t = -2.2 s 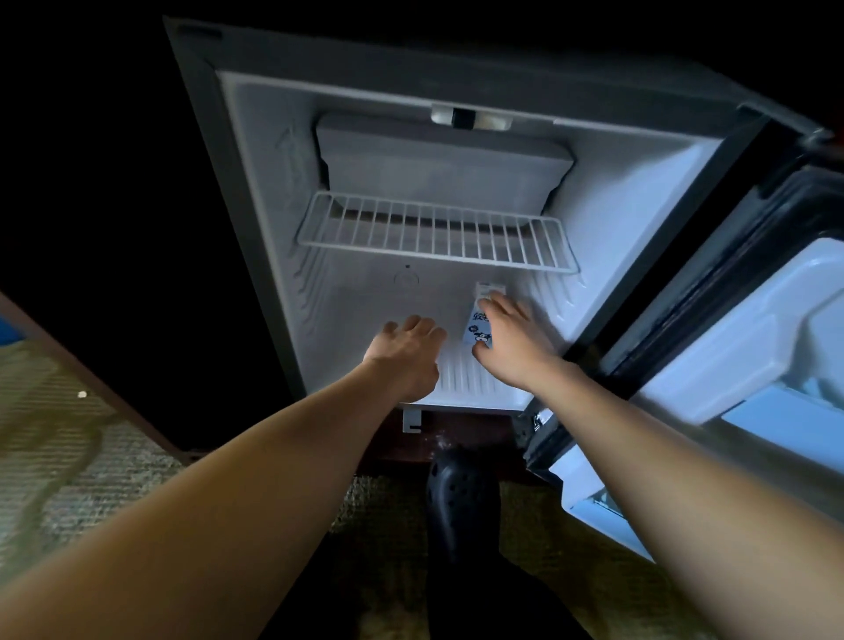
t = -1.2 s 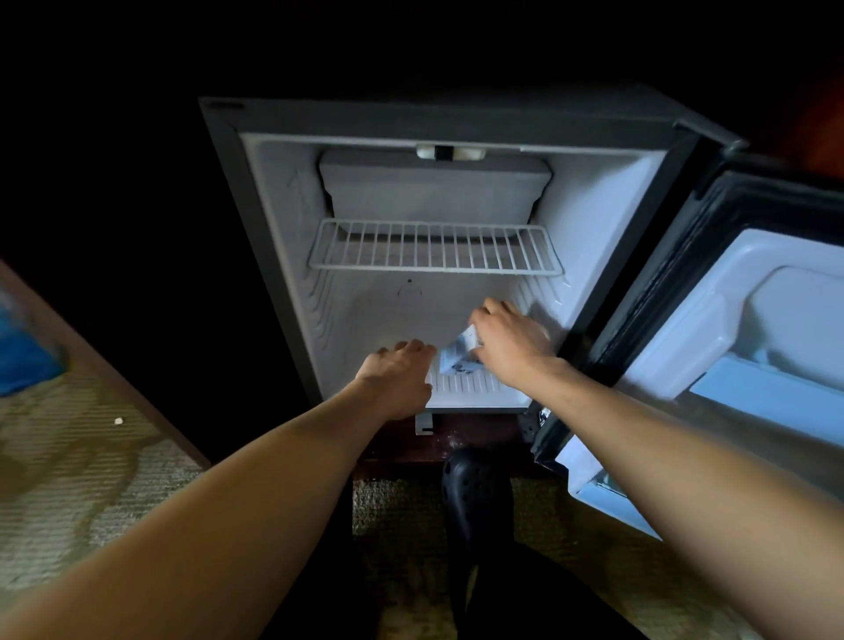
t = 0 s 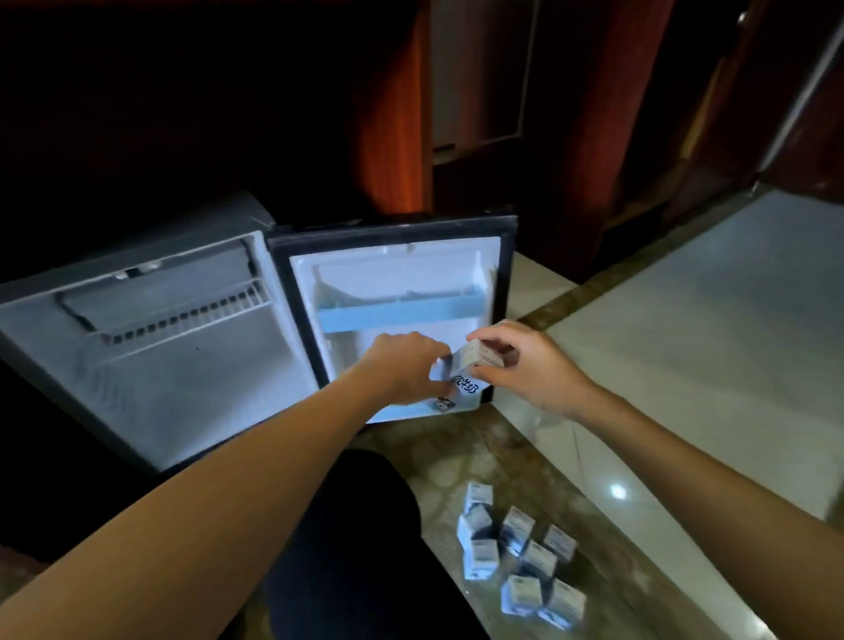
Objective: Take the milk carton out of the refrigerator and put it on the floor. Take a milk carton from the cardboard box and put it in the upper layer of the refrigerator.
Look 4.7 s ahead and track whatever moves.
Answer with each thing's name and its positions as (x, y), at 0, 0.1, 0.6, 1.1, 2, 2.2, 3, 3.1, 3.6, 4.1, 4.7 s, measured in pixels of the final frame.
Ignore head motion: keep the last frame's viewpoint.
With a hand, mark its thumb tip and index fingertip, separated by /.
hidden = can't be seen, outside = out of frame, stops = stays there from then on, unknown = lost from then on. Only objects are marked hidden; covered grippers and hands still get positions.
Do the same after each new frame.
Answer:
blue and white milk carton: (468, 373) (497, 386) (552, 456) (539, 497) (552, 509) (552, 509) hidden hidden hidden hidden hidden
left hand: (462, 386)/(445, 363) (493, 402)/(473, 376) (521, 452)/(517, 442) (498, 499)/(498, 485) (492, 426)/(492, 408) (454, 380)/(450, 352) outside outside outside outside outside
right hand: (472, 373)/(469, 342) (495, 387)/(492, 356) (548, 462)/(542, 435) (540, 507)/(529, 482) (523, 423)/(518, 409) (470, 373)/(467, 351) outside outside outside outside outside

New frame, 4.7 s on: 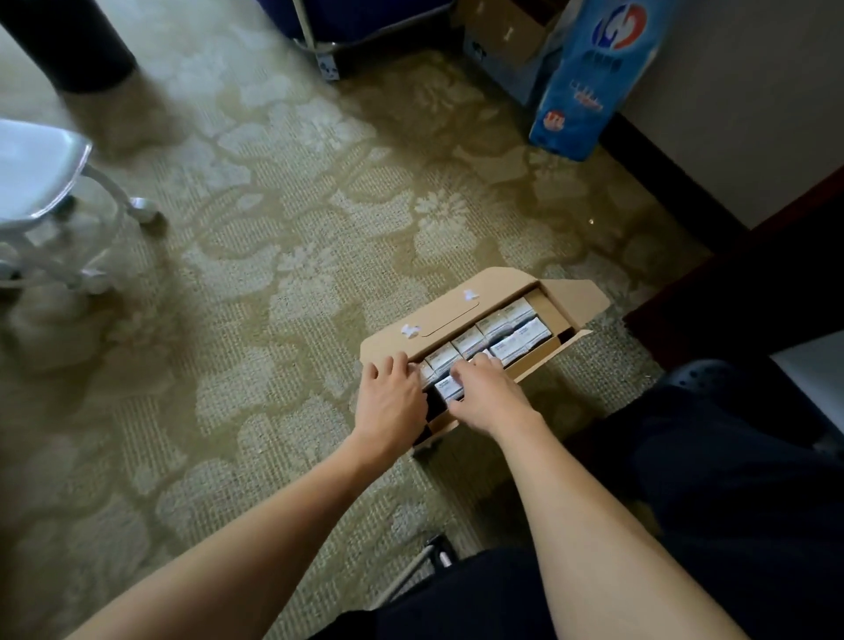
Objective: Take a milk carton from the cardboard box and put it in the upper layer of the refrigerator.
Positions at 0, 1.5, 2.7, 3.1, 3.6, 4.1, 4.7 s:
blue and white milk carton: (423, 373) (426, 378) (545, 348) outside outside outside outside
blue and white milk carton: (448, 388) (442, 390) (590, 352) outside outside outside outside
left hand: (421, 391)/(409, 374) (420, 385)/(410, 378) (556, 351)/(549, 323) outside outside outside outside
right hand: (452, 400)/(453, 371) (442, 392)/(448, 364) (592, 352)/(588, 318) outside outside outside outside

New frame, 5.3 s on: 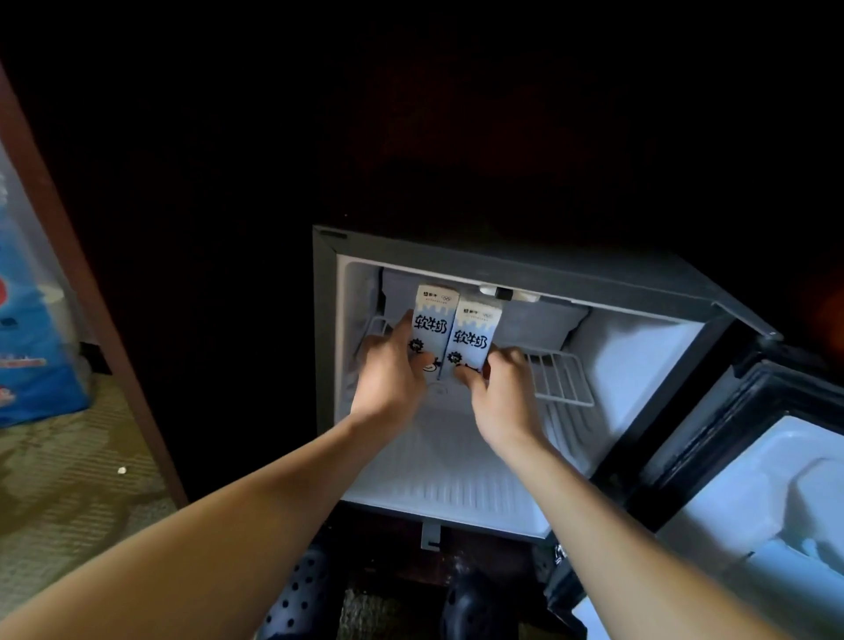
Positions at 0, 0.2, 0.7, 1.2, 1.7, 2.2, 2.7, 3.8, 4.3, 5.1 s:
blue and white milk carton: (431, 330) (430, 325) (431, 309) stops
blue and white milk carton: (470, 339) (469, 332) (468, 314) stops
left hand: (419, 354)/(418, 310) (422, 347)/(421, 309) (426, 336)/(415, 317) (427, 338)/(409, 332) (428, 367)/(414, 343) (338, 479)/(356, 400) outside outside outside outside
right hand: (454, 370)/(472, 374) (456, 358)/(470, 356) (461, 336)/(474, 340) (459, 335)/(476, 342) (463, 381)/(485, 362) (424, 476)/(412, 392) outside outside outside outside

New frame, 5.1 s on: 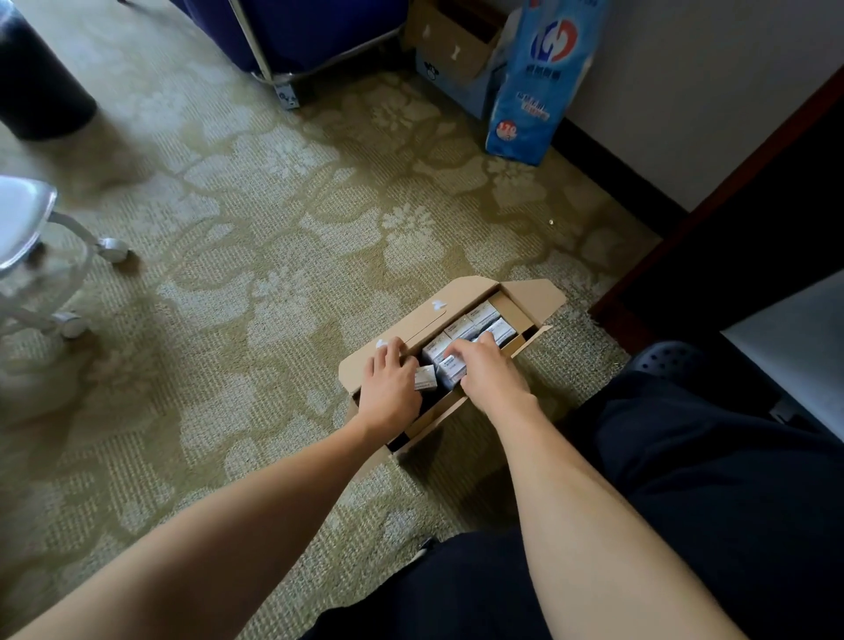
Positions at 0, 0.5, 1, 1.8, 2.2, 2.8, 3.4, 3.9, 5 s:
blue and white milk carton: (425, 380) (428, 371) (571, 291) outside outside outside outside outside outside
blue and white milk carton: (451, 368) (468, 348) (648, 294) outside outside outside outside outside outside
left hand: (413, 391)/(416, 366) (427, 369)/(426, 357) (570, 286)/(582, 260) outside outside outside outside outside outside
right hand: (472, 371)/(452, 346) (477, 348)/(470, 322) (665, 291)/(657, 251) outside outside outside outside outside outside

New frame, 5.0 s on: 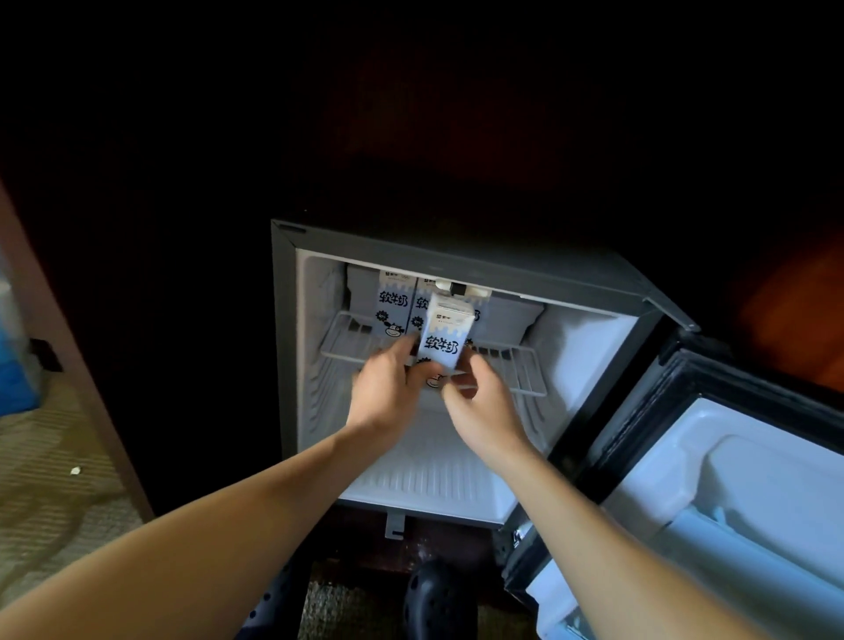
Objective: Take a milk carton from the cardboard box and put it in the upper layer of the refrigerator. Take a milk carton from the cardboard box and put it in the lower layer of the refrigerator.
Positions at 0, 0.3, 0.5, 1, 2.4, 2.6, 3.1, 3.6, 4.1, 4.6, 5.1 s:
blue and white milk carton: (444, 339) (486, 350) (506, 340) (500, 327) stops
left hand: (434, 361)/(429, 344) (454, 366)/(468, 347) (447, 381)/(448, 342) (420, 419)/(436, 354) (535, 559)/(549, 438) outside/(774, 554) outside outside outside/(204, 586) unknown
right hand: (444, 379)/(442, 355) (471, 378)/(476, 358) (494, 365)/(503, 358) (502, 349)/(501, 339) (652, 556)/(635, 466) outside/(837, 588) outside outside outside/(421, 589) unknown

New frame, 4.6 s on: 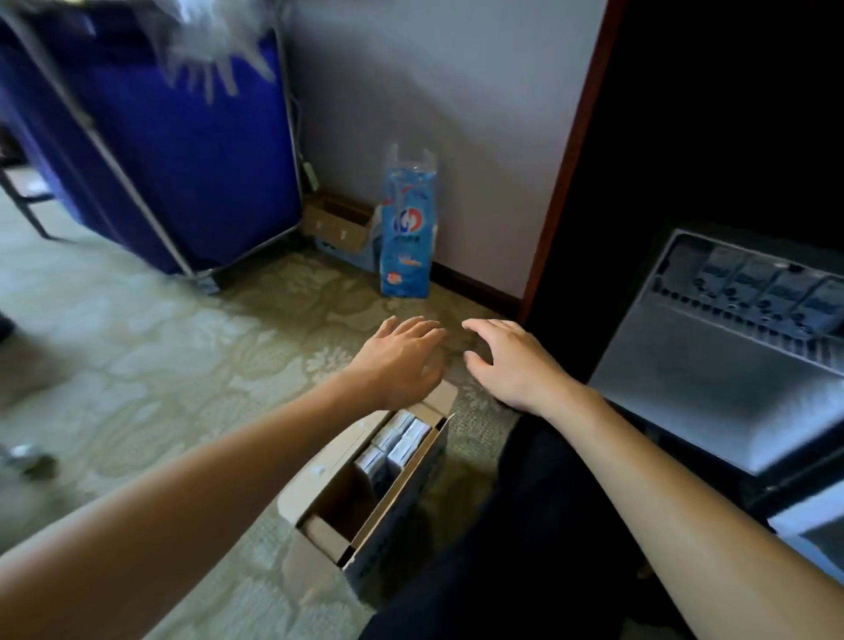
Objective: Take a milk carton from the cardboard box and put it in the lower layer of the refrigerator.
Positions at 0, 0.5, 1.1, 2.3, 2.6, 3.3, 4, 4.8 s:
blue and white milk carton: (372, 465) (372, 465) (375, 456) (439, 393) (533, 367) (646, 387) (650, 360) (642, 355)
blue and white milk carton: (401, 455) (401, 455) (392, 455) (481, 383) (573, 365) (696, 400) (667, 368) (665, 367)
left hand: (446, 363)/(449, 324) (369, 449)/(367, 434) (379, 468)/(359, 453) (453, 390)/(428, 381) (549, 361)/(530, 351) (671, 379)/(655, 364) (632, 357)/(652, 343) (633, 368)/(631, 361)
right hand: (466, 348)/(465, 318) (399, 434)/(394, 415) (392, 464)/(394, 441) (495, 377)/(480, 365) (584, 365)/(576, 354) (698, 394)/(697, 382) (680, 370)/(676, 350) (662, 381)/(657, 385)

